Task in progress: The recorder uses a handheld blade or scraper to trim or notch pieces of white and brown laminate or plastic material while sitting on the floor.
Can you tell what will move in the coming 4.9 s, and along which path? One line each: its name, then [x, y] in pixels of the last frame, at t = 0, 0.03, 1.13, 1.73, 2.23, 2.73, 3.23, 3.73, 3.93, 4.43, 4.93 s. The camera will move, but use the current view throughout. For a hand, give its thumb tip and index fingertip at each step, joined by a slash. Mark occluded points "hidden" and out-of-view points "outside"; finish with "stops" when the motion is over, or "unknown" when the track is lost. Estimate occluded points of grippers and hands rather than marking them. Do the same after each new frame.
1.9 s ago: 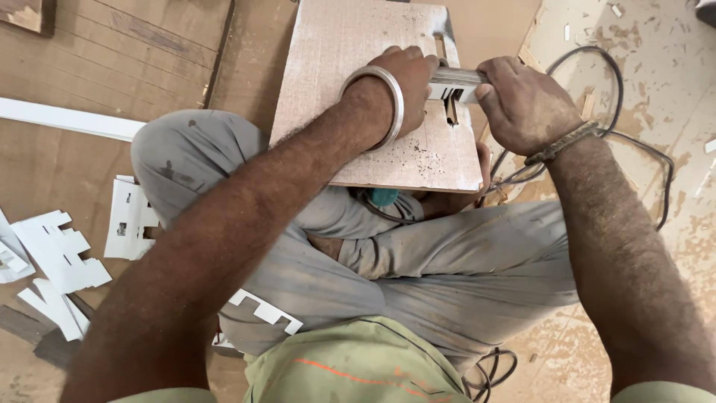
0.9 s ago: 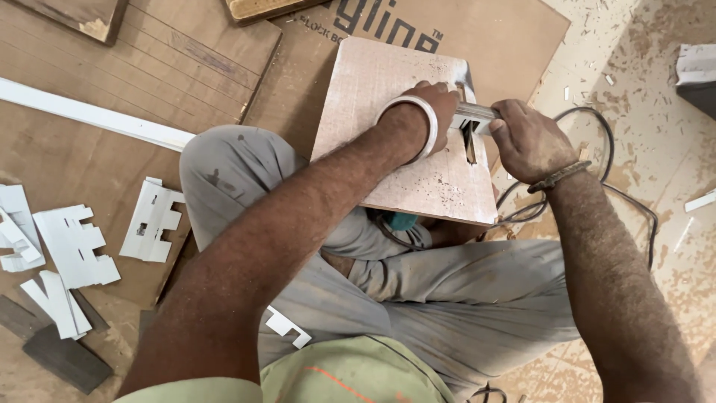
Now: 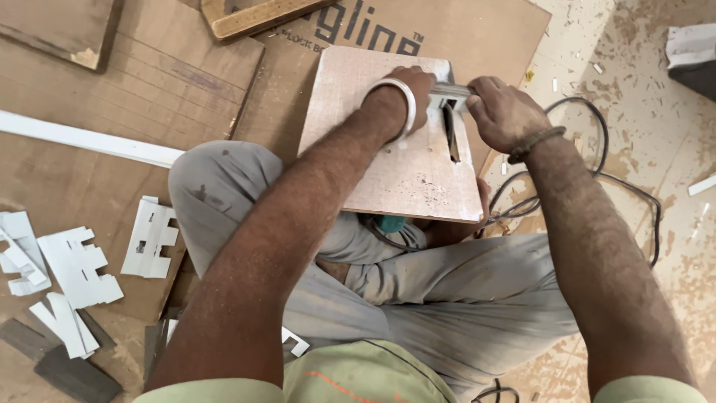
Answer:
stack of notched white laminate pieces: [450, 95] [449, 95] [442, 94] [444, 97] [445, 107] [444, 118] stops
left hand: [418, 106]/[425, 90] [419, 103]/[424, 89] [418, 101]/[421, 88] [419, 105]/[423, 89] [422, 115]/[424, 103] [424, 121]/[423, 125] [424, 118]/[428, 109] [421, 120]/[427, 115] stops
right hand: [472, 97]/[476, 93] [471, 96]/[475, 92] [466, 97]/[467, 91] [469, 101]/[469, 93] [471, 112]/[470, 103] [473, 119]/[476, 116] [473, 119]/[471, 118] stops

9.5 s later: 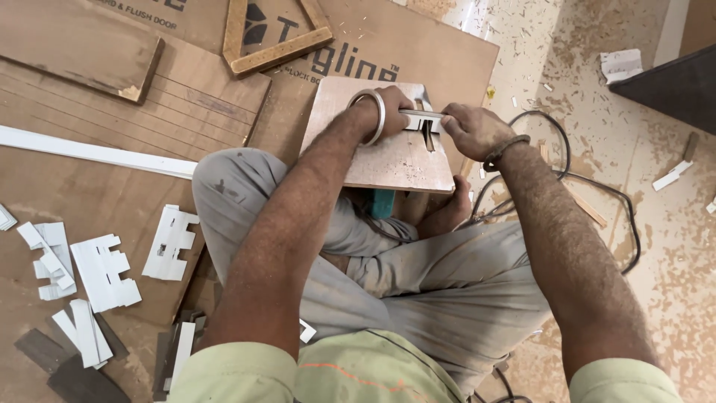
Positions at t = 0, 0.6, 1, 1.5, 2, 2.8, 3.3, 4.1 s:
stack of notched white laminate pieces: [423, 121] [424, 117] [421, 108] [423, 110] [424, 111] [428, 111] [430, 112] [435, 112]
left hand: [402, 122]/[413, 119] [405, 118]/[410, 112] [405, 113]/[408, 105] [407, 114]/[409, 108] [409, 116]/[410, 110] [412, 115]/[413, 113] [411, 116]/[414, 114] [412, 116]/[420, 111]
right hand: [446, 120]/[449, 121] [446, 116]/[446, 112] [443, 111]/[443, 107] [446, 113]/[446, 108] [448, 115]/[448, 111] [450, 116]/[450, 112] stops

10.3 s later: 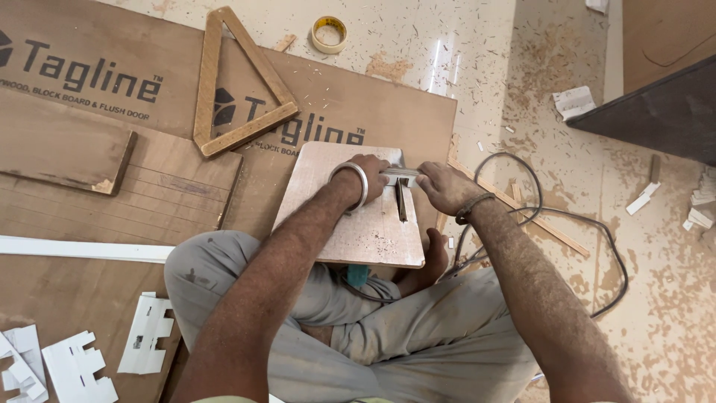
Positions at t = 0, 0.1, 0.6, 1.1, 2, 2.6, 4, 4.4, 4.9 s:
stack of notched white laminate pieces: [401, 176] [401, 176] [403, 178] [404, 179] [397, 184] [403, 194] [396, 212] [399, 205] [398, 203]
left hand: [385, 181]/[388, 172] [385, 180]/[388, 170] [386, 182]/[390, 171] [388, 183]/[392, 172] [383, 189]/[385, 177] [386, 200]/[389, 188] [384, 217]/[383, 192] [386, 210]/[383, 197] [387, 209]/[384, 197]
right hand: [421, 178]/[423, 176] [420, 179]/[423, 175] [422, 181]/[424, 177] [423, 182]/[426, 180] [417, 189]/[419, 185] [422, 200]/[424, 194] [421, 216]/[422, 207] [423, 210]/[424, 202] [423, 209]/[424, 200]

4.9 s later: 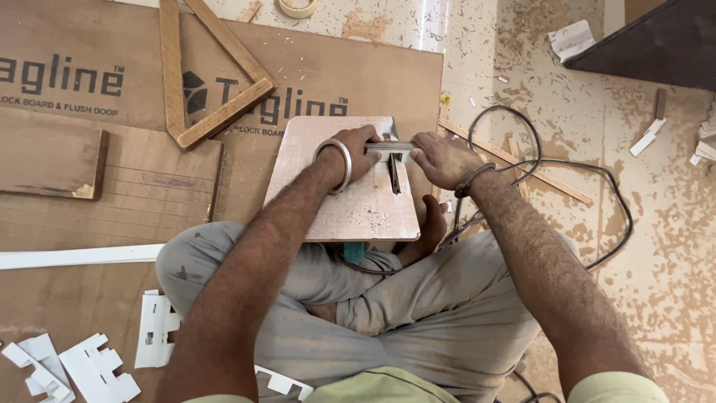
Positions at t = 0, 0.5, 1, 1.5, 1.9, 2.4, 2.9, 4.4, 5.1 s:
stack of notched white laminate pieces: [389, 150] [390, 148] [390, 145] [387, 146] [387, 147] [386, 149] [384, 149] [384, 156] [477, 229]
left hand: [378, 156]/[374, 145] [376, 155]/[374, 143] [376, 153]/[373, 142] [374, 153]/[372, 142] [376, 155]/[373, 141] [375, 157]/[372, 143] [373, 157]/[370, 145] [370, 163]/[366, 147] [471, 206]/[470, 185]
right hand: [415, 153]/[417, 145] [414, 151]/[416, 143] [413, 148]/[413, 139] [411, 149]/[413, 142] [413, 150]/[415, 143] [412, 152]/[413, 145] [409, 153]/[413, 148] [410, 156]/[412, 153] [502, 235]/[472, 212]

